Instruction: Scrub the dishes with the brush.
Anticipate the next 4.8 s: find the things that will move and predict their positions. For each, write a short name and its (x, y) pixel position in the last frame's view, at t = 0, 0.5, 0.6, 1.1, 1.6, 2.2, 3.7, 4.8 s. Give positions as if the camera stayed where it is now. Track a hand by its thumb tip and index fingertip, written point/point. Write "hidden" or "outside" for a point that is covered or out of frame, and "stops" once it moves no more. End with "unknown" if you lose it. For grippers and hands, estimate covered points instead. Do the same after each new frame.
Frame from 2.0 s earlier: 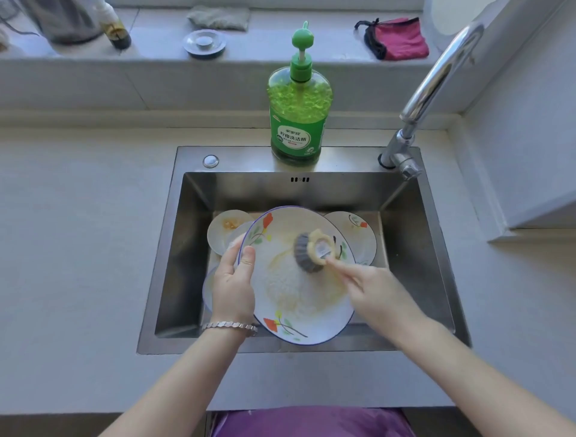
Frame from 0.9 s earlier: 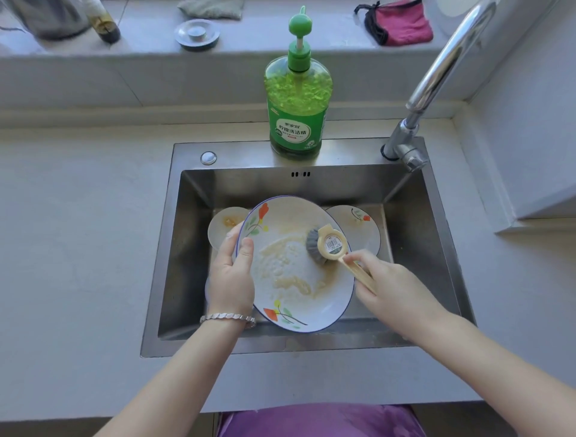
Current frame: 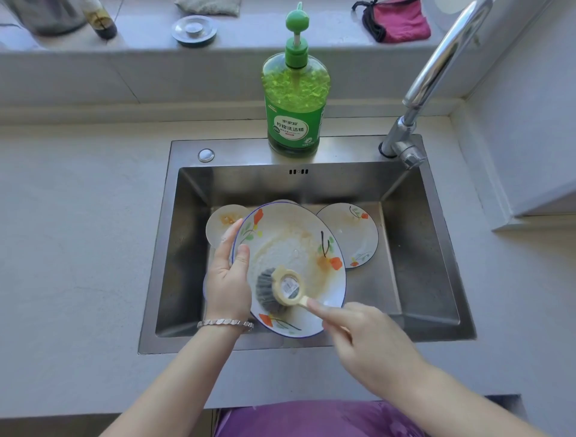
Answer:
large floral plate with blue rim: (289, 269) (307, 282) (310, 286) (304, 283) (314, 290) (297, 293) (320, 290) (300, 282)
long-handled beige dish brush: (286, 288) (285, 265) (309, 241) (310, 246) (302, 243) (327, 254) (370, 213) (323, 240)
left hand: (242, 243)/(245, 219) (260, 248)/(265, 224) (263, 250)/(270, 229) (264, 279)/(258, 233) (268, 285)/(267, 239) (254, 278)/(266, 231) (282, 240)/(292, 221) (248, 259)/(256, 224)
right hand: (316, 316)/(290, 293) (319, 289)/(295, 268) (332, 275)/(311, 254) (336, 271)/(313, 249) (329, 270)/(310, 243) (368, 278)/(332, 251) (373, 279)/(367, 270) (359, 258)/(331, 235)

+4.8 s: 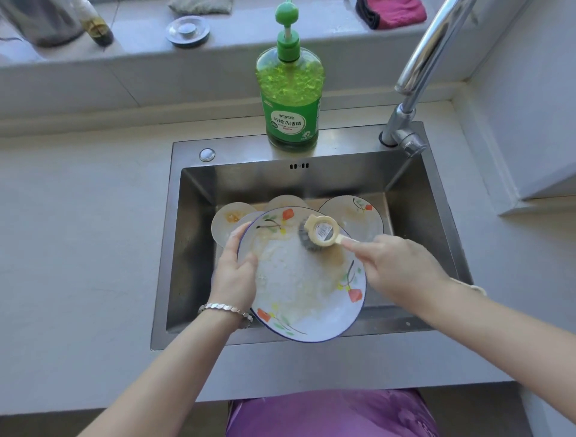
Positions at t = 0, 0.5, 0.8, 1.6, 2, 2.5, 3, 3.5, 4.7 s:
large floral plate with blue rim: (301, 274) (287, 260) (277, 241) (286, 246) (284, 259) (288, 258) (330, 258) (316, 221) (289, 264)
long-handled beige dish brush: (323, 232) (327, 258) (307, 282) (273, 282) (334, 253) (366, 210) (387, 218) (392, 192) (319, 235)
left hand: (250, 254)/(256, 218) (241, 245)/(247, 207) (234, 230)/(234, 193) (240, 234)/(237, 207) (239, 247)/(237, 218) (241, 250)/(234, 224) (318, 259)/(304, 230) (316, 261)/(326, 255) (297, 264)/(292, 212)
right hand: (359, 248)/(330, 226) (370, 269)/(330, 249) (347, 298)/(315, 284) (307, 301)/(282, 290) (368, 270)/(342, 255) (360, 244)/(367, 236) (374, 276)/(378, 265) (356, 244)/(361, 235) (347, 268)/(331, 244)

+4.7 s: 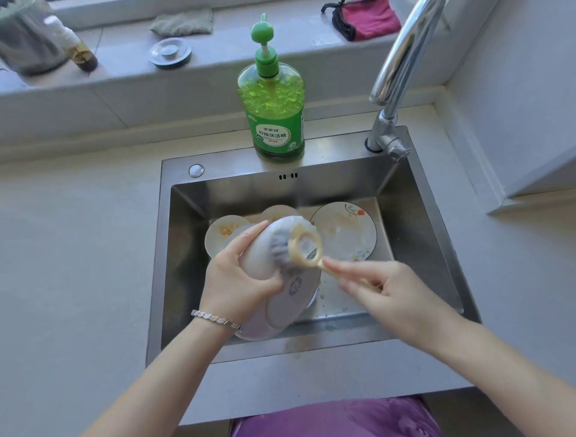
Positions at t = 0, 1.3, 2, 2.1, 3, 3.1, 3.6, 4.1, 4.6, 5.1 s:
large floral plate with blue rim: (277, 278) (283, 248) (304, 248) (309, 239) (276, 270) (277, 272) (274, 270) (274, 268) (252, 226) (245, 242)
long-handled beige dish brush: (304, 247) (370, 180) (302, 195) (311, 172) (333, 225) (334, 225) (336, 230) (320, 209) (325, 236) (292, 275)
left hand: (286, 276)/(277, 225) (276, 259)/(256, 202) (294, 268)/(292, 244) (302, 258)/(297, 230) (277, 275)/(271, 218) (274, 276)/(270, 221) (271, 271)/(259, 217) (270, 261)/(253, 215) (237, 211)/(196, 185) (237, 230)/(192, 203)
right hand: (334, 278)/(316, 255) (340, 241)/(351, 216) (325, 256)/(319, 228) (327, 244)/(322, 203) (355, 254)/(341, 232) (355, 252)/(342, 233) (359, 251)/(346, 236) (348, 240)/(336, 222) (344, 269)/(334, 251) (318, 309)/(303, 289)

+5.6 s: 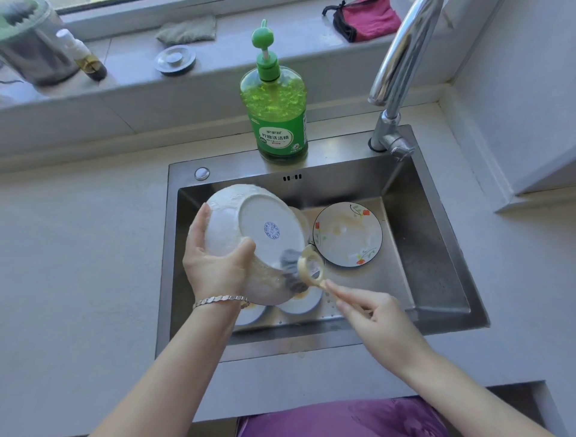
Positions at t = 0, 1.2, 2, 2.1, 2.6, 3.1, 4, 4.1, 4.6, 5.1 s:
large floral plate with blue rim: (256, 243) (279, 287) (326, 262) (334, 266) (350, 241) (354, 234) (350, 231) stops
long-handled beige dish brush: (309, 268) (320, 245) (396, 214) (381, 220) (404, 213) (394, 217) (363, 226) (351, 228) (321, 237) (316, 226)
white bowl with blue rim: (262, 244) (262, 244) (262, 244) (262, 244) (262, 244) (262, 244) (268, 239) (263, 243) (255, 249) (267, 262)
left hand: (250, 235)/(214, 203) (277, 279)/(259, 234) (302, 286)/(342, 251) (314, 286)/(352, 256) (319, 257)/(313, 243) (294, 252)/(296, 253) (283, 267)/(285, 265) (265, 272)/(263, 269) (245, 278)/(236, 253) (252, 293)/(247, 258)
right hand: (334, 302)/(318, 288) (341, 274)/(325, 255) (378, 235)/(378, 260) (365, 240)/(366, 263) (388, 263)/(385, 261) (383, 251)/(379, 246) (371, 248)/(372, 244) (363, 249)/(360, 245) (336, 260)/(330, 251) (312, 265)/(317, 251)

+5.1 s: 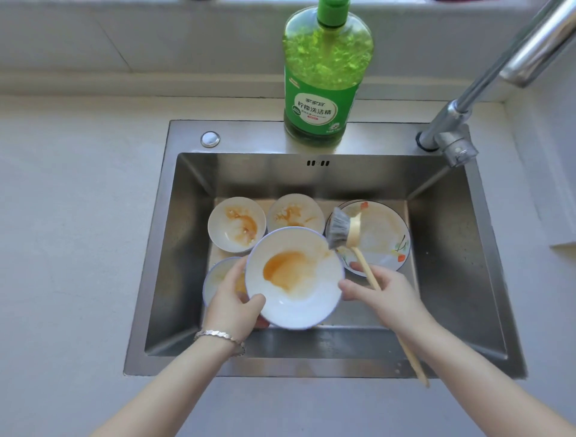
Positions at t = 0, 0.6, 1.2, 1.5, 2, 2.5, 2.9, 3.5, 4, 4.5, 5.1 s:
long-handled beige dish brush: (350, 232) (438, 244) (341, 283) (335, 291) (331, 326) (349, 311) (324, 309) (334, 301) (344, 296) (346, 319) (429, 222)
white bowl with blue rim: (294, 278) (355, 300) (351, 301) (348, 305) (349, 302) (336, 297) (355, 317) (354, 334) (341, 323) (335, 294) (314, 265)
left hand: (256, 299)/(257, 256) (313, 329)/(312, 253) (320, 336)/(320, 257) (312, 335)/(315, 253) (325, 331)/(313, 249) (312, 333)/(309, 250) (320, 345)/(332, 264) (310, 356)/(330, 287) (302, 343)/(324, 276) (303, 311)/(311, 229) (289, 310)/(267, 228)
right hand: (340, 281)/(345, 262) (426, 297)/(412, 279) (398, 311)/(355, 281) (391, 314)/(349, 285) (373, 350)/(336, 328) (382, 331)/(357, 314) (365, 338)/(329, 319) (446, 331)/(391, 313) (446, 345)/(393, 318) (392, 326)/(346, 308) (431, 273)/(425, 245)

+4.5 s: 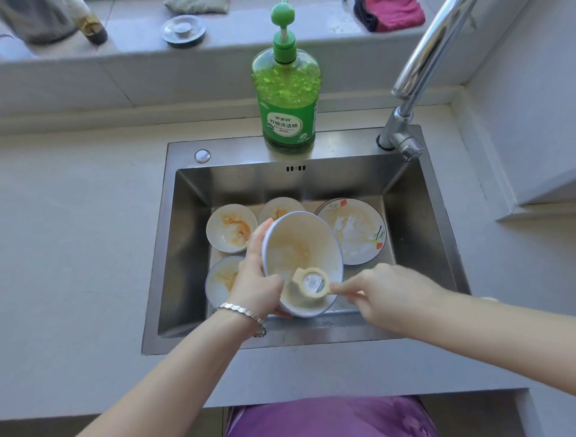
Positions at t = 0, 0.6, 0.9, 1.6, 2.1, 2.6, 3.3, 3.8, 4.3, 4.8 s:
long-handled beige dish brush: (312, 283) (368, 202) (359, 210) (331, 208) (315, 267) (312, 245) (284, 281) (309, 287) (289, 301) (320, 276)
white bowl with blue rim: (302, 264) (286, 245) (304, 245) (287, 269) (285, 267) (302, 269) (291, 259) (290, 270) (286, 266) (280, 263)
left hand: (277, 277)/(277, 213) (267, 279)/(246, 217) (285, 282)/(265, 218) (256, 287)/(266, 228) (256, 287)/(257, 222) (281, 284)/(277, 220) (264, 293)/(260, 222) (257, 292)/(264, 224) (248, 291)/(258, 222) (251, 290)/(259, 227)
right hand: (347, 284)/(313, 275) (372, 241)/(369, 221) (336, 272)/(343, 262) (376, 229)/(343, 212) (386, 308)/(339, 274) (353, 255)/(316, 238) (319, 286)/(290, 274) (339, 292)/(317, 286) (323, 309)/(294, 299) (361, 280)/(322, 260)

